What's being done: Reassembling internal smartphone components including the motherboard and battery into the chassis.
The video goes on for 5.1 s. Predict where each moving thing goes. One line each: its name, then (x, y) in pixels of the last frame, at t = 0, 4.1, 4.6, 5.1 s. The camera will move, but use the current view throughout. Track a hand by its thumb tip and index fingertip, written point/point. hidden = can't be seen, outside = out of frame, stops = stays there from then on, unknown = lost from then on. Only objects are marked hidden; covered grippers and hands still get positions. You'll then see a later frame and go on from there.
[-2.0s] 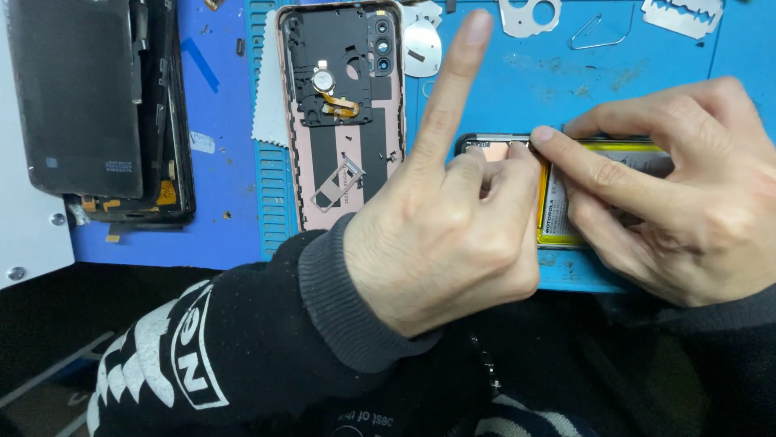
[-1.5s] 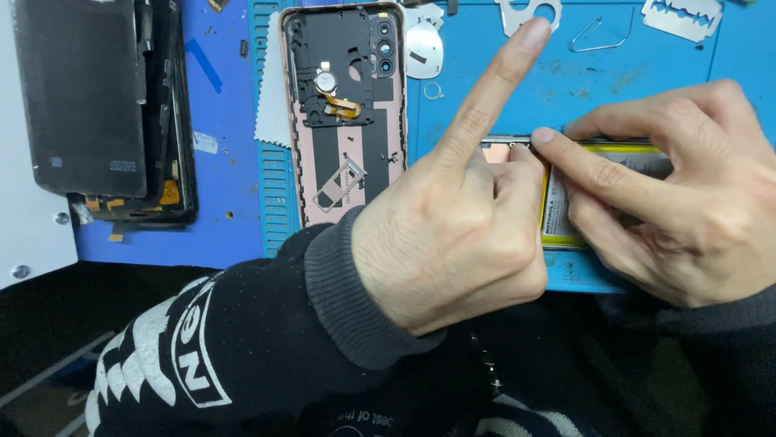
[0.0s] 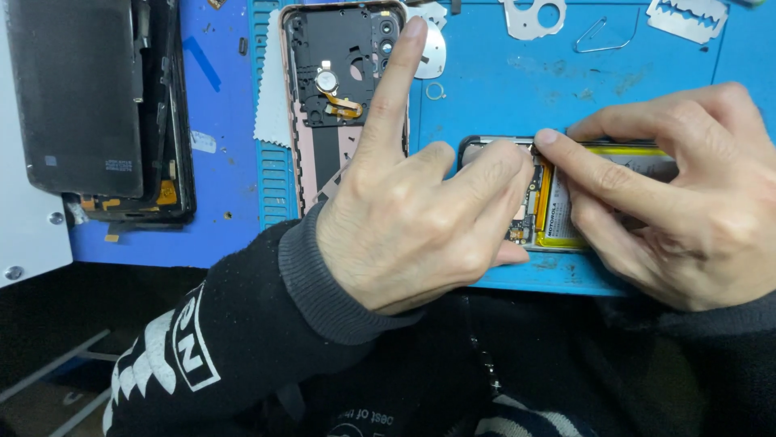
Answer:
dark precision screwdriver: hidden (757, 195) (702, 218) (695, 207)
left hand: (495, 241)/(503, 145) (443, 251)/(436, 262) (492, 252)/(472, 251) (495, 245)/(477, 241)
right hand: (591, 186)/(548, 143) outside (763, 242)/(744, 178) (768, 225)/(740, 189)

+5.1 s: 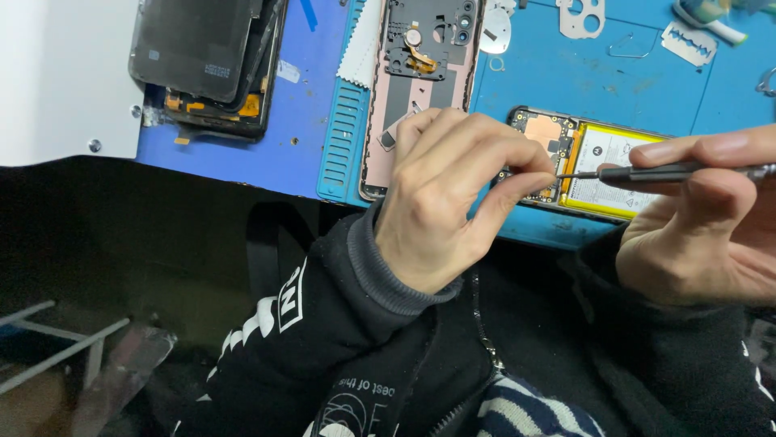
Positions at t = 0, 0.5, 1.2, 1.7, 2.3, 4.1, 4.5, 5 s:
dark precision screwdriver: (673, 174) (642, 166) (619, 162) (605, 162) (592, 149) (597, 171) (672, 167) (721, 165)
left hand: (539, 178)/(531, 168) (519, 190)/(520, 160) (513, 212)/(523, 133) (531, 204)/(529, 96) (525, 203)/(530, 96) (534, 210)/(531, 116) (343, 83)/(374, 59) (368, 82)/(386, 75)
right hand: (721, 176)/(701, 165) (591, 165)/(660, 147) (562, 172)/(683, 131) (594, 176)/(678, 145) (574, 164)/(682, 131) (562, 168)/(659, 121) unknown

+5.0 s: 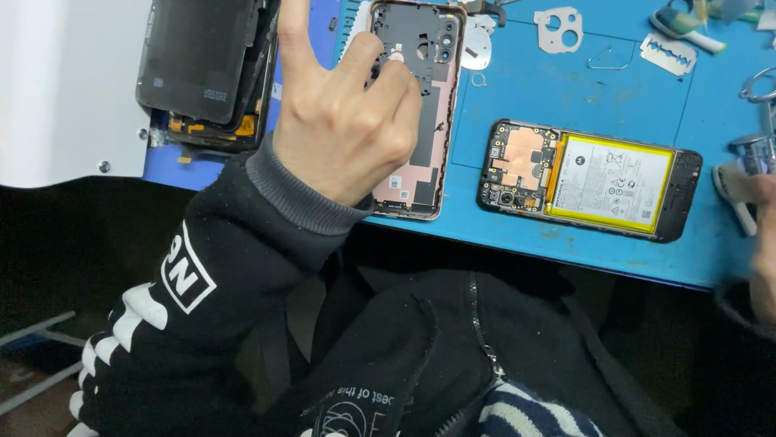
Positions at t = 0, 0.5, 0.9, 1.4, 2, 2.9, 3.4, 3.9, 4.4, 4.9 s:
dark precision screwdriver: (716, 166) (754, 164) (767, 166) stops
round fingerprint sensor with orange flex cable: (396, 58) (449, 127) (489, 180) (537, 244) (584, 189) (546, 182) (547, 182) (548, 184) (546, 179) (543, 174)
left hand: (360, 93)/(378, 86) (358, 87)/(370, 90) (446, 198)/(454, 176) (536, 293)/(539, 277) (460, 231)/(477, 215) (519, 231)/(530, 202) (526, 234)/(529, 197) (532, 242)/(531, 194) (535, 234)/(531, 195) (517, 259)/(527, 179)

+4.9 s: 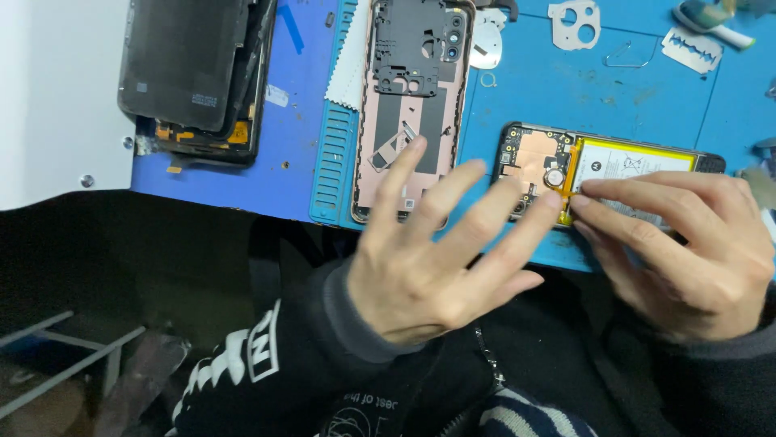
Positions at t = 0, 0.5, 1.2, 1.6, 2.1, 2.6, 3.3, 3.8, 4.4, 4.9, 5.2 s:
round fingerprint sensor with orange flex cable: (558, 186) (561, 183) (566, 152) (567, 152) (546, 152) (549, 191) (577, 212) (568, 212) (554, 209) (554, 216) (554, 216)
black plastic motherboard cover: (409, 49) (409, 49) outside outside (426, 205) (469, 218) (525, 156) (543, 201) (532, 201) (529, 220) (529, 211)
left hand: (532, 282)/(548, 200) (404, 88)/outside outside outside (464, 186)/(445, 151) (566, 266)/(505, 118) (576, 235)/(593, 148) (557, 268)/(621, 125) (532, 241)/(554, 142) (513, 235)/(546, 147) (529, 234)/(554, 146)
right hand: (594, 229)/(581, 199) (596, 230)/(598, 196) (596, 205)/(602, 167) (601, 202)/(604, 164) (586, 189)/(585, 160) (557, 208)/(550, 167) (595, 218)/(612, 193) (591, 222)/(607, 197) (581, 221)/(600, 197) stops

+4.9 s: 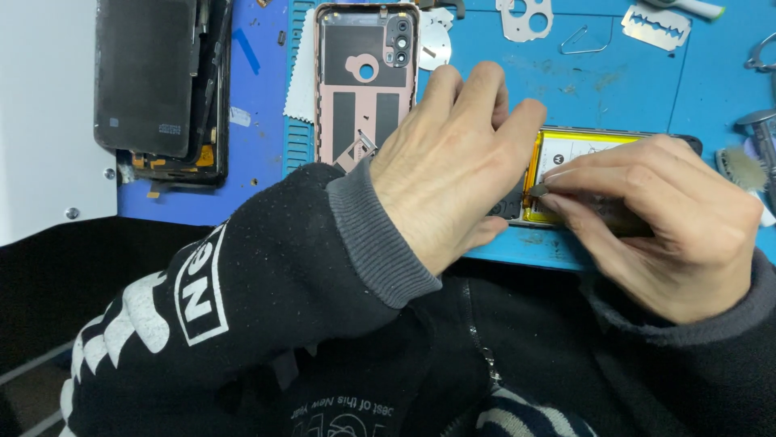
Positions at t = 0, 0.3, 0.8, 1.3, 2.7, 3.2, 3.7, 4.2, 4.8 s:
round fingerprint sensor with orange flex cable: (530, 194) (529, 194) (532, 191) (527, 180) stops
black plastic motherboard cover: (509, 200) (507, 192) (509, 196) (497, 166) (499, 175) (506, 180) (501, 182) (502, 182) (488, 167)
left hand: (492, 218)/(510, 121) (507, 216)/(516, 119) (514, 219)/(517, 127) (474, 220)/(471, 116) (504, 220)/(522, 117) (509, 211)/(527, 115) (505, 227)/(523, 123) (506, 219)/(520, 117) (488, 237)/(502, 84)
right hand: (555, 201)/(563, 174) (555, 200)/(565, 172) (578, 191)/(584, 156) (603, 204)/(583, 173) (577, 204)/(571, 177) (581, 198)/(591, 181) (614, 202)/(580, 176) (602, 186)/(595, 170) (551, 199)/(500, 171)

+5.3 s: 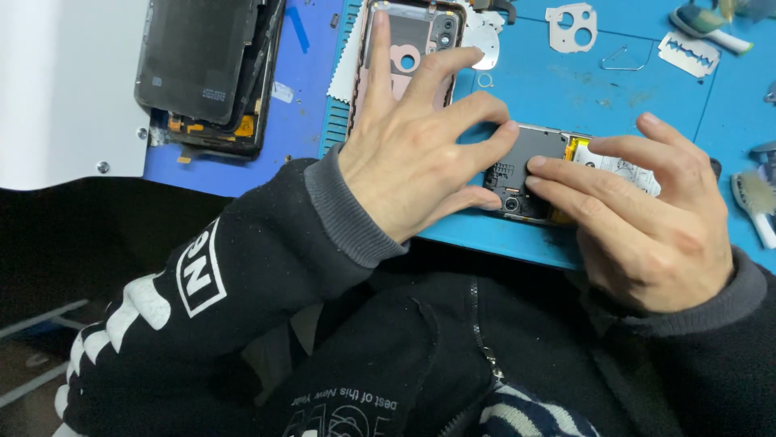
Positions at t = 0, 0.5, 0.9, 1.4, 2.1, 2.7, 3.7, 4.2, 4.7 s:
round fingerprint sensor with orange flex cable: (557, 190) (557, 190) (557, 190) (557, 190) (557, 190) (545, 223) (557, 223) stops
black plastic motherboard cover: (526, 168) (524, 168) (526, 159) (542, 138) (527, 213) (532, 220) (552, 210) (526, 217) (526, 217)
left hand: (489, 207)/(504, 130) (500, 262)/(488, 162) (505, 264)/(473, 168) (506, 242)/(506, 132) (532, 256)/(531, 169) (534, 250)/(533, 165) (539, 257)/(546, 170) (419, 240)/(413, 226) (422, 190)/(421, 183)
right hand: (587, 206)/(536, 177) (573, 213)/(534, 175) (561, 218)/(532, 173) (595, 195)/(553, 152) (597, 254)/(570, 216) (594, 236)/(551, 200) outside unknown

